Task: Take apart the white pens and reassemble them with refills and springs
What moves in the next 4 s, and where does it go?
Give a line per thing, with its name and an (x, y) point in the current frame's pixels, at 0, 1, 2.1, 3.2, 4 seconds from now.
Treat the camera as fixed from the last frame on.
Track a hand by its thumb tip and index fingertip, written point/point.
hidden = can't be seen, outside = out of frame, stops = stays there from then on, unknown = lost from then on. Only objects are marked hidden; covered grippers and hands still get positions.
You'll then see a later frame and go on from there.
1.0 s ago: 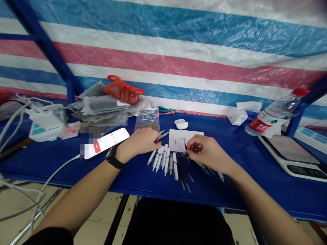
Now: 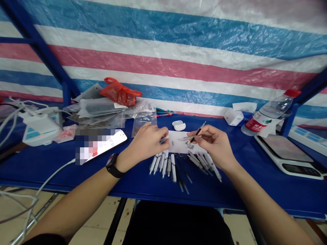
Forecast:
white pen barrel: (154, 162) (180, 148) (170, 136) (173, 138) (178, 146)
black pen refill: (198, 132) (195, 138) (182, 125) (186, 130) (191, 137)
left hand: (164, 138)/(163, 140) (186, 149)/(184, 150) (175, 133)/(174, 136) (179, 138)/(178, 138) (185, 145)/(183, 146)
right hand: (191, 138)/(198, 138) (189, 144)/(193, 143) (203, 135)/(201, 140) (191, 139)/(189, 140) (200, 129)/(202, 134)

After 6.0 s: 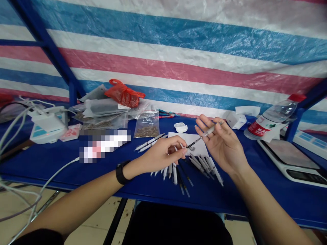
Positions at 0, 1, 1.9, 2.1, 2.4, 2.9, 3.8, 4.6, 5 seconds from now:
white pen barrel: (181, 151) (182, 148) (179, 146) (178, 145) (179, 143) (185, 141) (188, 147) (190, 150) (160, 135)
black pen refill: (194, 143) (193, 141) (188, 141) hidden hidden hidden hidden hidden hidden
grey pen grip section: (211, 131) (207, 130) (198, 136) (193, 138) (192, 140) (192, 140) (193, 147) hidden hidden
left hand: (188, 150)/(185, 152) (188, 148)/(185, 150) (186, 146)/(184, 147) (184, 144)/(183, 147) (182, 145)/(182, 145) (182, 144)/(182, 142) (184, 148)/(182, 146) (185, 152)/(185, 149) (161, 136)/(165, 127)
right hand: (214, 123)/(213, 123) (211, 123)/(209, 123) (199, 131)/(193, 131) (194, 134)/(184, 134) (188, 135)/(184, 140) (191, 136)/(195, 147) (194, 144)/(195, 152) (190, 142)/(199, 160) (202, 144)/(208, 150)

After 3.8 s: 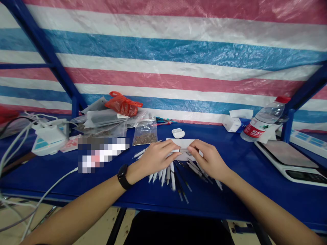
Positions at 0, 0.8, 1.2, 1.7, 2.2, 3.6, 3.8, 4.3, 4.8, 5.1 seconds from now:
white pen barrel: (181, 150) (183, 153) (156, 140) (153, 147) hidden hidden (147, 149) stops
white pen barrel: hidden hidden (153, 170) (153, 170) (153, 170) (167, 153) (177, 159) (181, 162) (180, 161) (176, 154)
black pen refill: hidden hidden hidden hidden (189, 168) (195, 142) (204, 138) (191, 152) (191, 150) (186, 142)
grey pen grip section: hidden hidden hidden (197, 162) (195, 165) (199, 141) (208, 138) (198, 148) (213, 135) hidden
left hand: (179, 152)/(178, 151) (180, 156)/(181, 153) (158, 142)/(162, 133) (153, 149)/(162, 139) (157, 159)/(151, 160) (171, 154)/(168, 154) (181, 163)/(177, 163) (185, 166)/(181, 164) (183, 164)/(178, 164) (179, 156)/(174, 157)
right hand: (188, 147)/(191, 156) (184, 146)/(195, 163) (198, 148)/(204, 153) (190, 168)/(194, 169) (190, 170)/(191, 170) (192, 144)/(195, 148) (201, 141)/(200, 144) (190, 154)/(194, 152) (214, 128)/(215, 133) (189, 149)/(191, 148)

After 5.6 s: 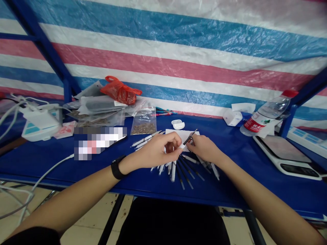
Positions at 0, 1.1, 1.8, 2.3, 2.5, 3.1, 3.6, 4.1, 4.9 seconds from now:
white pen barrel: (181, 147) (184, 154) (183, 150) (182, 156) (183, 156) (183, 151) (180, 143) (180, 140) (183, 142)
black pen refill: (191, 137) (191, 143) (188, 139) (194, 148) (194, 148) (191, 146) hidden hidden hidden
grey pen grip section: hidden (210, 131) (199, 133) (212, 131) (214, 132) (202, 139) (196, 141) (193, 139) (191, 142)
left hand: (181, 151)/(176, 151) (184, 159)/(180, 157) (184, 154)/(179, 153) (183, 162)/(179, 161) (183, 161)/(179, 160) (184, 155)/(180, 155) (182, 145)/(180, 144) (180, 142)/(182, 138) (181, 144)/(183, 140)
right hand: (188, 144)/(188, 144) (202, 129)/(198, 134) (190, 135)/(189, 138) (210, 122)/(204, 127) (212, 123)/(206, 122) (197, 138)/(195, 133) (190, 142)/(194, 138) (191, 138)/(191, 137) (192, 133)/(194, 149)

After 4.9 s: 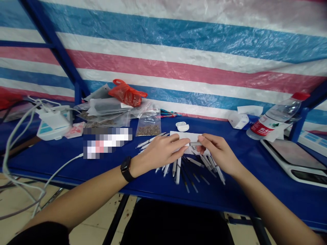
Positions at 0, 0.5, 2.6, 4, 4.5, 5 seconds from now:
white pen barrel: (188, 144) (186, 143) (160, 133) (159, 136) stops
left hand: (186, 146)/(188, 143) (186, 146)/(187, 142) (156, 136)/(153, 138) unknown
right hand: (197, 136)/(199, 152) (196, 138)/(199, 148) (217, 128)/(215, 141) (215, 129)/(213, 139) (215, 129)/(213, 139) (218, 126)/(217, 136)

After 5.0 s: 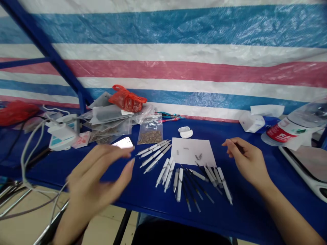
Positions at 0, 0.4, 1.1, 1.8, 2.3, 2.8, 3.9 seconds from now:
white pen barrel: (162, 171) (162, 171) (162, 171) (162, 165) (175, 153) (188, 159) (179, 147)
black pen refill: hidden hidden hidden (192, 172) (206, 155) (215, 148) (189, 138)
right hand: (224, 140)/(223, 148) (222, 139)/(222, 147) (221, 143)/(220, 150) (201, 180)/(199, 183) (204, 161)/(208, 165) (209, 148)/(213, 151) (198, 165)/(199, 166)

